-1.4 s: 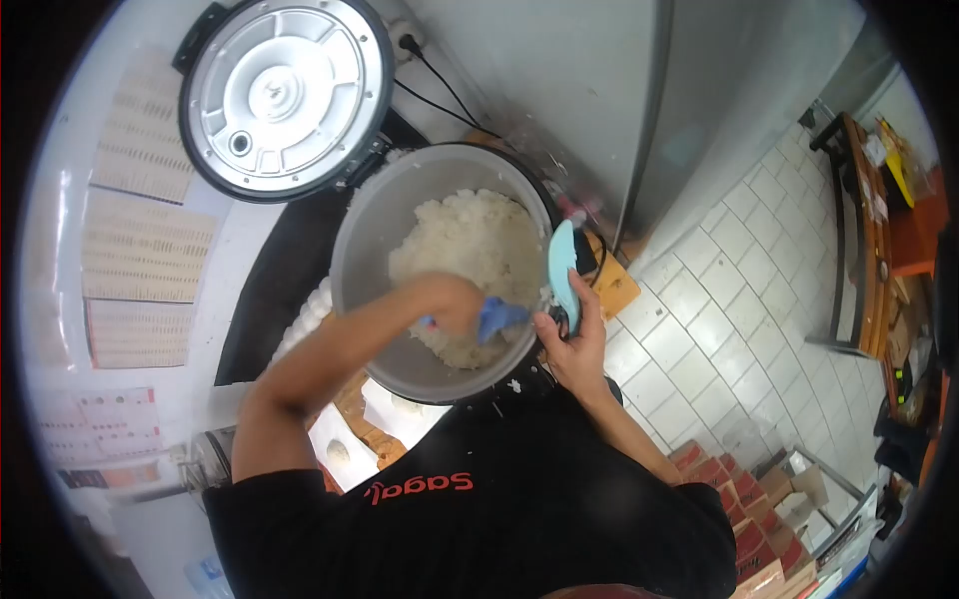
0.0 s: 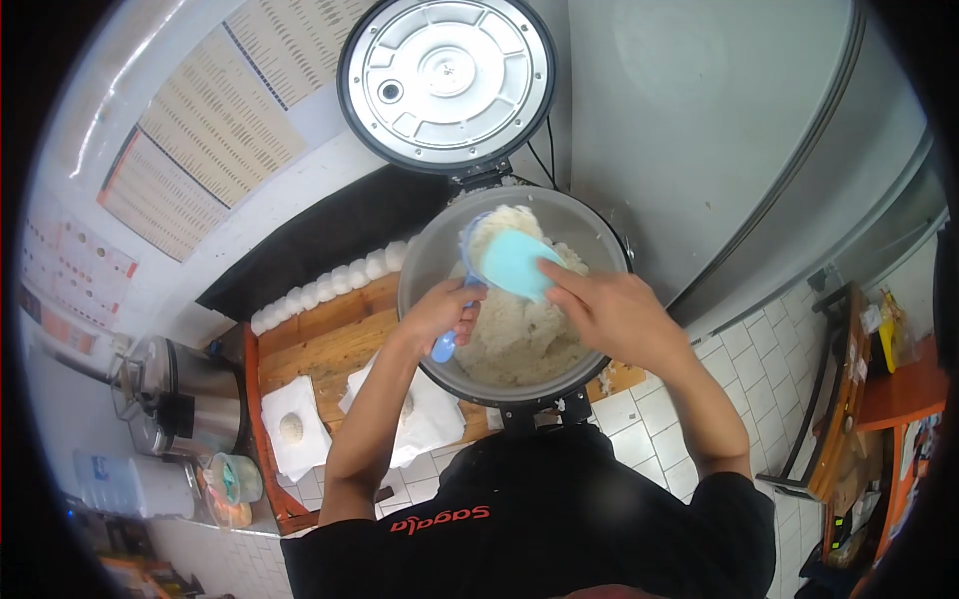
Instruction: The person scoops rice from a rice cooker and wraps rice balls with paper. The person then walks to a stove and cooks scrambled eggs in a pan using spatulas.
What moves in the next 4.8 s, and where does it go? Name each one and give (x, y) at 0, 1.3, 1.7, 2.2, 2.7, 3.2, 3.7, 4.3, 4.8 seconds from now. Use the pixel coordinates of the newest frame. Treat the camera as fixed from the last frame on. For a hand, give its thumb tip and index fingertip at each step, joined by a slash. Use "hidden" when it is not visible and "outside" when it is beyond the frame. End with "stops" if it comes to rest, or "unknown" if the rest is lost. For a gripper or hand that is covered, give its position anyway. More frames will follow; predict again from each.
blue plastic rice scoop: (474, 267) (311, 398) (324, 410) stops
teal rice paddle: (523, 265) (530, 336) hidden hidden hidden (523, 332) stops
rice ball with white wrapping paper: (408, 407) (408, 407) (408, 407) (391, 403) (396, 414) (388, 411) (389, 407) (383, 406) (384, 414)
left hand: (486, 291)/(479, 299) (318, 416)/(316, 418) (371, 444)/(362, 431) (387, 448)/(389, 444) (367, 431)/(370, 428) (364, 419)/(355, 407) (377, 389)/(369, 370) (363, 388)/(365, 386) (375, 425)/(379, 421)
right hand: (561, 297)/(549, 269) (450, 379)/(453, 365) (425, 438)/(410, 409) (437, 423)/(427, 410) (422, 402)/(425, 389) (403, 414)/(406, 406) (389, 432)/(381, 418) (391, 419)/(384, 401) (402, 404)/(399, 405)

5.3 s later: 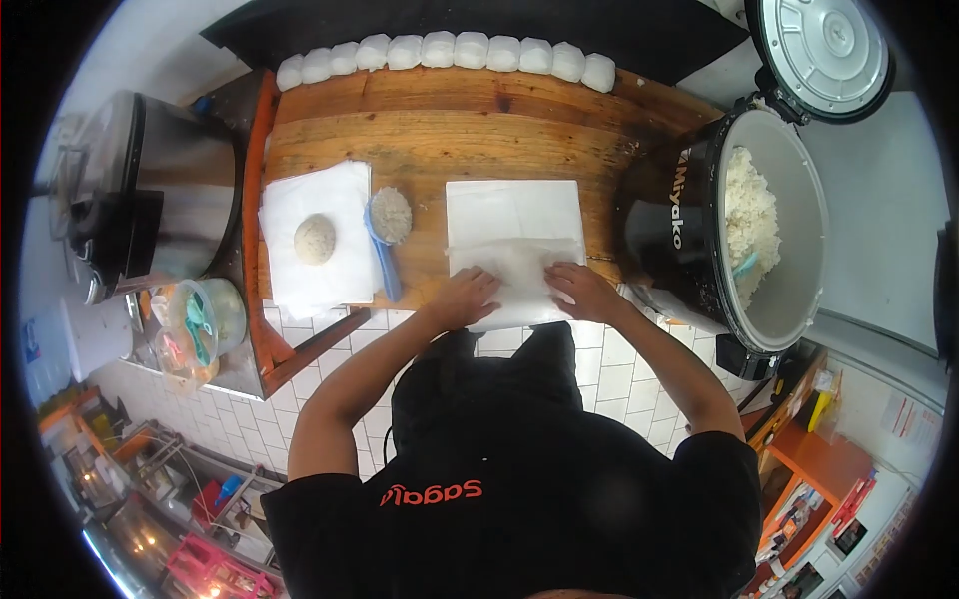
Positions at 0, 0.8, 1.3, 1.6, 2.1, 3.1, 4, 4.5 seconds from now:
blue plastic rice scoop: (387, 226) (387, 226) (387, 226) (387, 226) (387, 226) (387, 226) (492, 266) (462, 267)
rice ball with white wrapping paper: (517, 273) (519, 263) (526, 249) (526, 226) (549, 165) (622, 82) stops
left hand: (491, 296)/(494, 288) (497, 276)/(491, 260) (505, 257)/(513, 248) (500, 236)/(504, 216) (526, 209)/(488, 175) (307, 304)/(306, 283) (298, 303)/(301, 297) (288, 300)/(292, 300)
right hand: (560, 290)/(552, 281) (549, 262)/(552, 256) (558, 241)/(562, 242) (545, 232)/(531, 206) (543, 163)/(552, 145) (568, 108)/(584, 108) (481, 275)/(492, 293) (340, 298)/(343, 273)

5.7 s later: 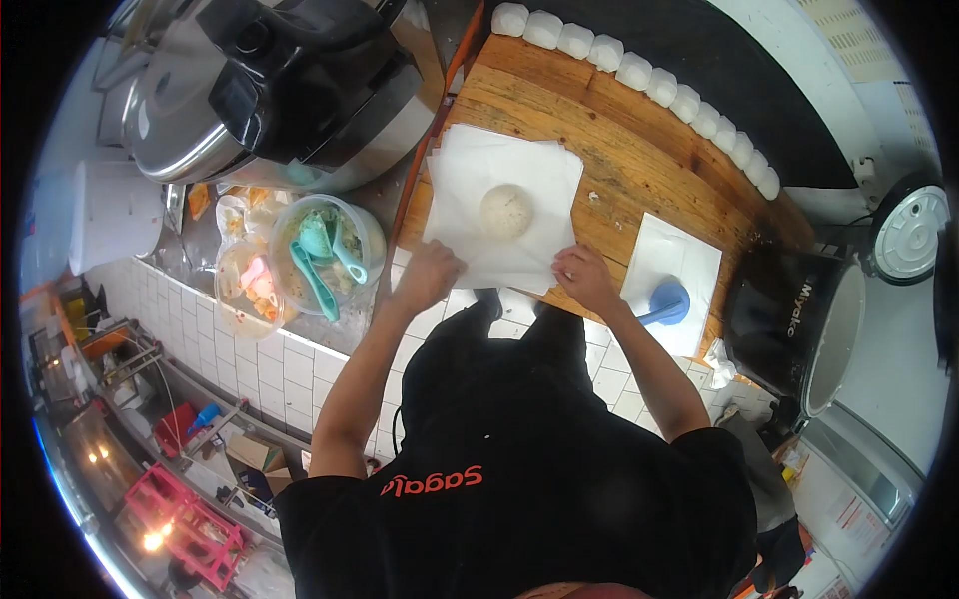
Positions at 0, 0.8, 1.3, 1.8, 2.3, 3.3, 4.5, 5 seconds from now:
rice ball with white wrapping paper: (505, 213) (505, 224) (501, 215) (503, 233) (505, 231) (506, 227) (526, 209) (498, 51)
left hand: (454, 276)/(460, 270) (447, 235)/(429, 225) (477, 191)/(478, 183) (479, 251)/(484, 246) (480, 255)/(473, 242) (480, 239)/(470, 224) (504, 203)/(493, 183) (498, 253)/(474, 224)
right hand: (558, 270)/(558, 265) (572, 219)/(578, 206) (518, 240)/(510, 215) (533, 235)/(531, 232) (543, 247)/(535, 221) (536, 213)/(541, 210) (521, 215)/(498, 193) (495, 42)/(520, 48)

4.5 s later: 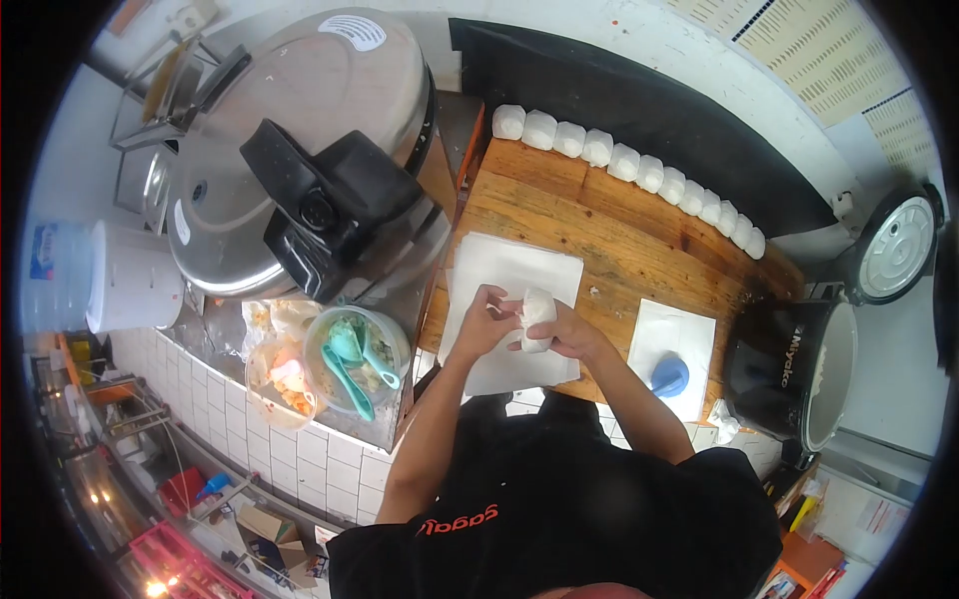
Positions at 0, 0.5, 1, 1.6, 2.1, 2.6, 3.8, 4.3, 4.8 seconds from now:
blue plastic rice scoop: (668, 377) (668, 377) (668, 377) (691, 377) (846, 362) (803, 348) (836, 382) (850, 383) (852, 390)
teal rice paddle: hidden hidden hidden (803, 412) (833, 420) (851, 424) (861, 412) (870, 397) (864, 385)
rice ball with white wrapping paper: (536, 317) (500, 156) stops
left hand: (516, 311)/(505, 292) (511, 353)/(489, 328) (614, 373)/(609, 348) (681, 398)/(690, 379) (848, 367)/(855, 351) (810, 344)/(810, 338) (840, 396)/(834, 388) (848, 403)/(841, 405) (849, 409)/(841, 410)
right hand: (534, 329)/(512, 306) (498, 148)/(520, 151) (611, 327)/(607, 322) (813, 414)/(809, 401) (832, 419)/(830, 420) (843, 449)/(845, 443) (848, 437)/(859, 425) (858, 417)/(869, 406) (856, 405)/(863, 391)

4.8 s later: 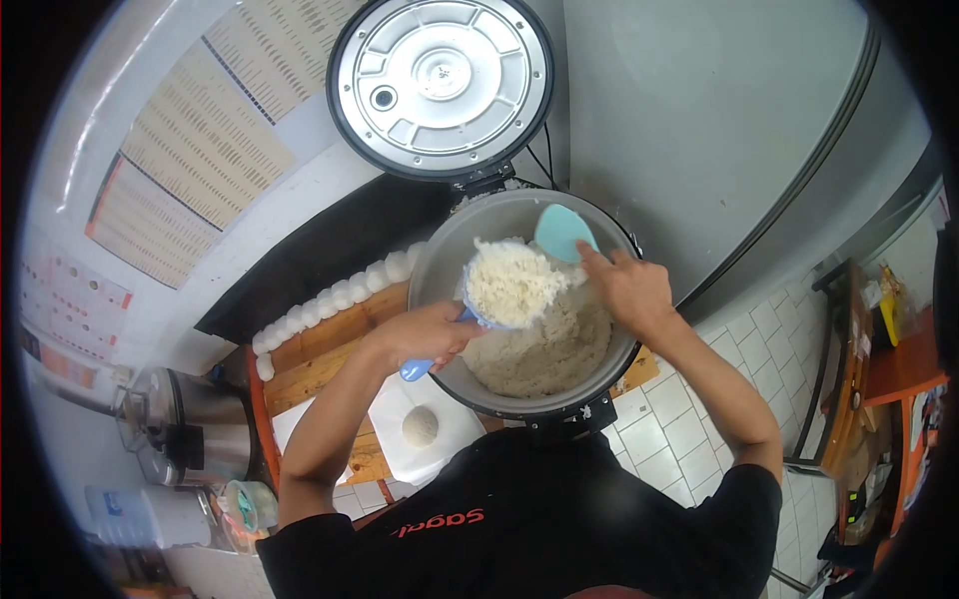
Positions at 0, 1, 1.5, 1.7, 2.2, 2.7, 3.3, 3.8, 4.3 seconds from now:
blue plastic rice scoop: (499, 291) (479, 283) (410, 270) (366, 319) (308, 413) (292, 453) stops
teal rice paddle: (566, 237) (572, 273) (552, 292) (574, 346) (535, 384) (541, 378) (589, 326) (361, 418) (317, 457)
left hand: (489, 328)/(472, 346) (470, 320)/(465, 325) (417, 313)/(420, 320) (372, 357)/(376, 363) (312, 438)/(322, 445) (297, 465)/(277, 460) (307, 464)/(290, 464) stops
right hand: (599, 269)/(585, 241) (601, 274)/(593, 265) (578, 335)/(581, 305) (596, 383)/(600, 350) (550, 410)/(567, 386) (561, 411)/(571, 384) (615, 355)/(618, 331) (391, 450)/(374, 419) (328, 462)/(332, 458)

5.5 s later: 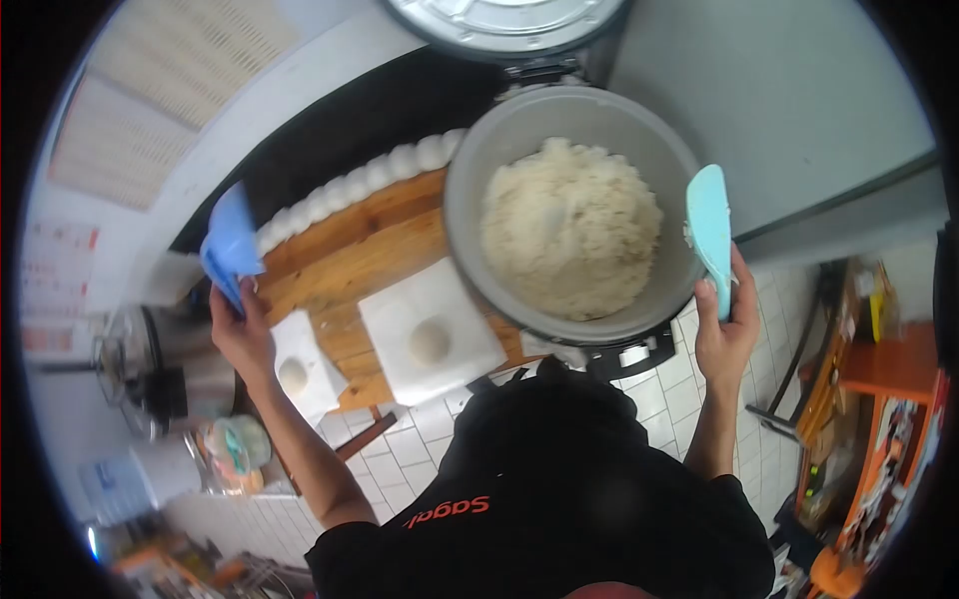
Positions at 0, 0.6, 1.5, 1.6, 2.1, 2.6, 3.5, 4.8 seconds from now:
blue plastic rice scoop: (231, 244) (627, 248) (597, 281) (613, 276) (569, 162) (564, 131) (348, 279) (321, 363)
teal rice paddle: (710, 229) (633, 302) (631, 290) (655, 273) (566, 183) (625, 215) (621, 231) (621, 231)
left hand: (252, 282)/(237, 272) (593, 232)/(589, 235) (562, 256)/(550, 246) (578, 250)/(563, 239) (552, 196)/(541, 209) (542, 167)/(520, 191) (353, 313)/(357, 303) (401, 397)/(406, 393)
right hand: (701, 282)/(727, 251) (678, 307)/(696, 295) (685, 312)/(707, 297) (712, 308)/(731, 288) (645, 241)/(642, 203) (702, 256)/(693, 236) (637, 233)/(648, 193) (476, 372)/(477, 363)

